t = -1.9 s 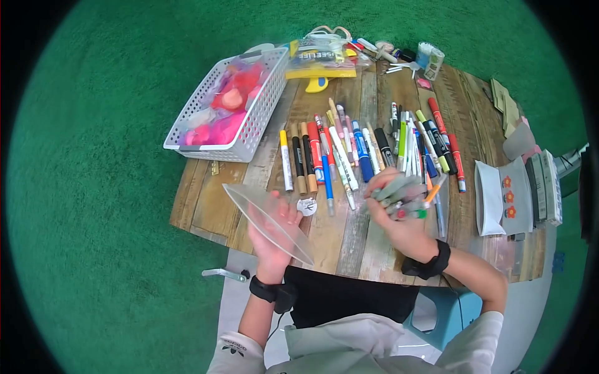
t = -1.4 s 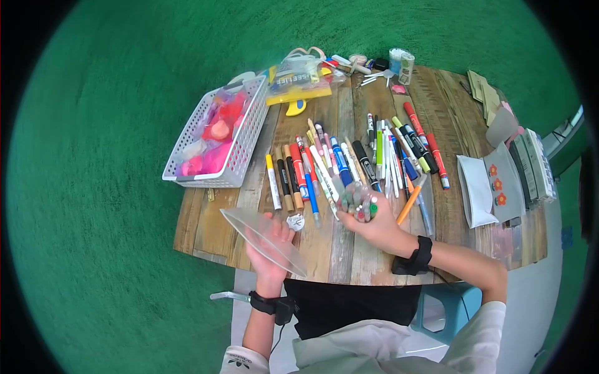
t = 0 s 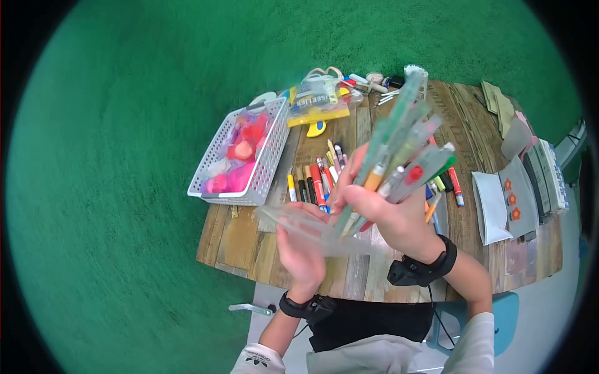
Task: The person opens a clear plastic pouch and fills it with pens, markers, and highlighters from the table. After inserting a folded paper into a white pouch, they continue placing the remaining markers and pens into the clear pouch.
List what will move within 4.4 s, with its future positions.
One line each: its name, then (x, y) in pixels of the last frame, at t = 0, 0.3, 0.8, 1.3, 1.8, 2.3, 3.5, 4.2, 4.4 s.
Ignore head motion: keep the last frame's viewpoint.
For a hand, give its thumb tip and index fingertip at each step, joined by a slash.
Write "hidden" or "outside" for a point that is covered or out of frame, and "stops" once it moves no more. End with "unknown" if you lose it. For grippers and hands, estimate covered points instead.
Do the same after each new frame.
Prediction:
clear plastic pouch: (314, 232) (316, 218) (326, 217) (331, 218) (331, 222) (325, 215) (304, 207) (320, 225) (312, 233)
bunch of pens with a dark green pen: (393, 164) (406, 149) (394, 142) (416, 147) (390, 157) (392, 151) (328, 180) (335, 200) (326, 213)
left hand: (276, 221)/(299, 202) (280, 220)/(303, 199) (292, 215)/(308, 198) (318, 213)/(315, 200) (290, 222)/(314, 196) (291, 221)/(309, 199) (307, 209)/(290, 187) (306, 222)/(294, 208) (301, 234)/(290, 220)
right hand: (350, 189)/(358, 163) (361, 163)/(364, 155) (371, 137)/(370, 130) (410, 123)/(400, 121) (393, 123)/(381, 128) (379, 135)/(372, 132) (316, 204)/(322, 178) (331, 228)/(334, 206) (329, 241)/(327, 202)

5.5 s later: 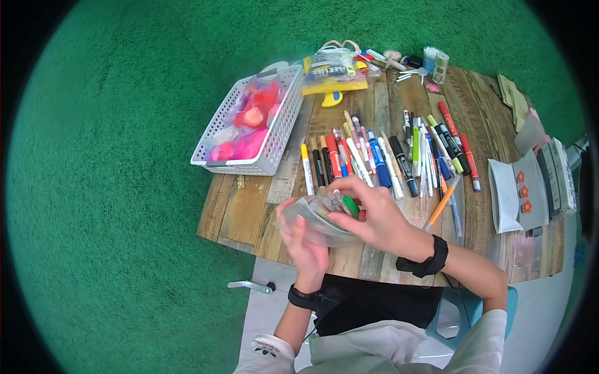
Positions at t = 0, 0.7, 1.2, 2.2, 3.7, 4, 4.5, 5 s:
clear plastic pouch: (316, 221) (321, 218) (327, 223) (330, 216) (342, 219) (340, 218) (348, 198) (351, 201)
bunch of pens with a dark green pen: (337, 208) (337, 212) (334, 223) (331, 212) (344, 218) (343, 216) (354, 201) (351, 205)
left hand: (298, 217)/(289, 199) (322, 212)/(295, 192) (313, 218)/(309, 200) (299, 206)/(315, 183) (313, 208)/(321, 190) (297, 205)/(315, 184) (311, 213)/(327, 182) (359, 215)/(333, 181)
right hand: (334, 216)/(335, 187) (334, 213)/(338, 192) (336, 218)/(347, 196) (339, 203)/(325, 170) (340, 196)/(349, 183) (347, 212)/(358, 205) (362, 182)/(372, 184) (350, 192)/(357, 167)

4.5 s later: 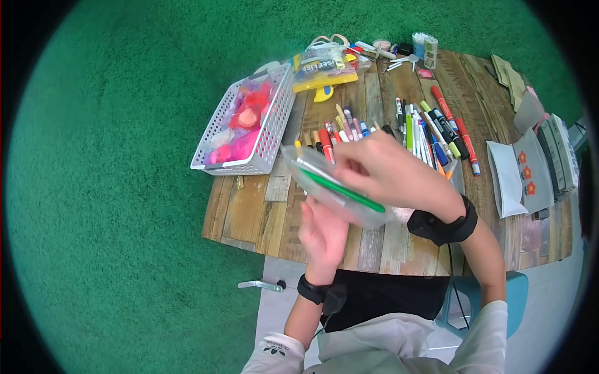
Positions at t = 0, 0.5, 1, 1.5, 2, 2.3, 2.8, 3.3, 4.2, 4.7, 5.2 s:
clear plastic pouch: (335, 189) (340, 192) (334, 199) (319, 200) (322, 193) (315, 195) (314, 192) (320, 201) (322, 196) (321, 196) (314, 202)
bunch of pens with a dark green pen: (339, 192) (340, 196) (330, 203) (320, 204) (325, 201) (323, 202) (317, 199) (324, 205) (326, 204) (323, 205) (316, 207)
left hand: (301, 207)/(317, 176) (347, 206)/(322, 174) (331, 203)/(320, 178) (308, 204)/(302, 178) (298, 201)/(309, 180) (291, 208)/(299, 182) (300, 212)/(305, 182) (329, 210)/(327, 185) (307, 200)/(314, 174) (304, 203)/(314, 178) (305, 207)/(310, 183)
right hand: (346, 172)/(357, 174) (338, 183)/(343, 158) (348, 191)/(346, 171) (333, 200)/(332, 188) (340, 182)/(340, 168) (337, 197)/(341, 187) (341, 189)/(333, 184) (346, 199)/(341, 186) (355, 194)/(356, 181) (358, 205)/(355, 187) (354, 220)/(352, 212)

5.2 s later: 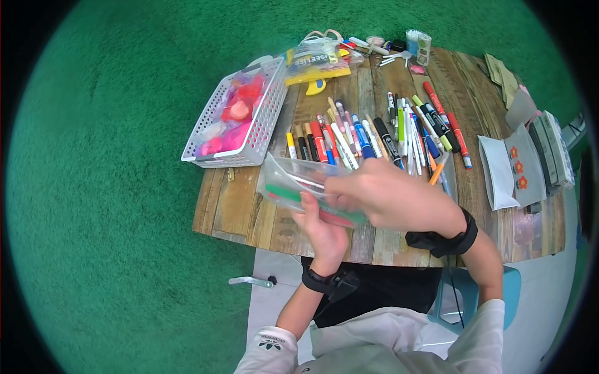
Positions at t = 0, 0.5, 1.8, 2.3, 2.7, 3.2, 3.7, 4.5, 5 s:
clear plastic pouch: (307, 190) (321, 200) (309, 219) (309, 219) (313, 219) (306, 220) (306, 220) (308, 221) (311, 219)
bunch of pens with a dark green pen: (309, 196) (320, 201) (308, 219) stops
bunch of white, orange and black pens: hidden hidden hidden hidden (411, 133) (411, 133) (411, 133) (406, 131) (431, 112)
left hand: (297, 195)/(303, 172) (287, 198)/(304, 177) (286, 209)/(305, 195) (289, 210)/(305, 194) (288, 207)/(314, 193) (284, 205)/(311, 193) (283, 205)/(310, 193) (282, 208)/(308, 194) (286, 205)/(314, 193)
right hand: (348, 208)/(346, 200) (374, 146)/(370, 139) (330, 165)/(348, 158) (335, 142)/(348, 137) (408, 92)/(419, 101) (424, 90)/(423, 102) (414, 139)/(421, 135) (412, 138)/(423, 134) (442, 119)/(452, 126)

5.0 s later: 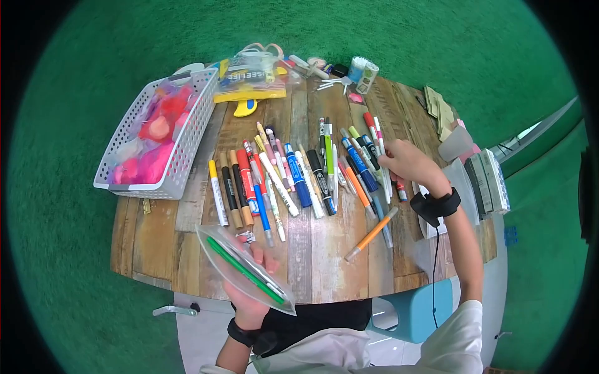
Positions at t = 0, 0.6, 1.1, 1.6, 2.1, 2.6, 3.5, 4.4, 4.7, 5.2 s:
bunch of white, orange and black pens: (383, 157) (412, 221) (414, 218) (409, 159) (373, 153) (364, 172) (356, 149) (364, 139) (361, 135) (347, 143)
lime green pen: (329, 155) (329, 155) (329, 155) (329, 155) (329, 155) (329, 155) (329, 155) (354, 113) (347, 122) (331, 137)
right hand: (384, 158)/(392, 164) (410, 221)/(415, 222) (407, 212)/(412, 210) (398, 161)/(400, 159) (363, 167)/(366, 156) (357, 184)/(367, 179) (343, 158)/(356, 161) (354, 145)/(363, 143) (349, 145)/(357, 149) (331, 154)/(347, 162)

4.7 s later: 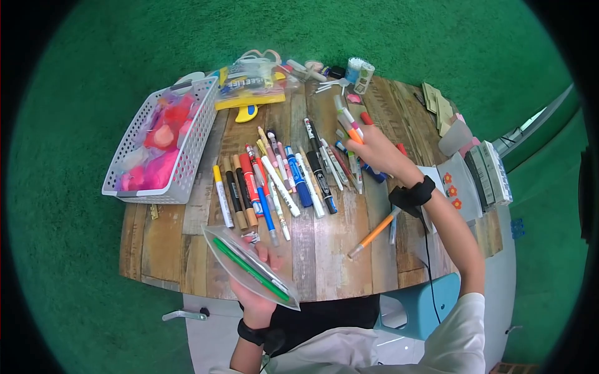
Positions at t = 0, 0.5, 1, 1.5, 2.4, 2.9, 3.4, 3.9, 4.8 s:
bunch of white, orange and black pens: (355, 134) (344, 142) (327, 147) (347, 126) (335, 125) (358, 139) (405, 172) (389, 183) (359, 163)
lime green pen: (343, 122) (329, 137) (309, 158) (300, 165) stops
right hand: (347, 144)/(355, 148) (330, 154)/(346, 161) (316, 161)/(326, 166) (330, 133)/(343, 144) (330, 140)/(346, 143) (341, 139)/(341, 138) (386, 168)/(390, 167) (371, 181)/(374, 178) (359, 169)/(364, 156)

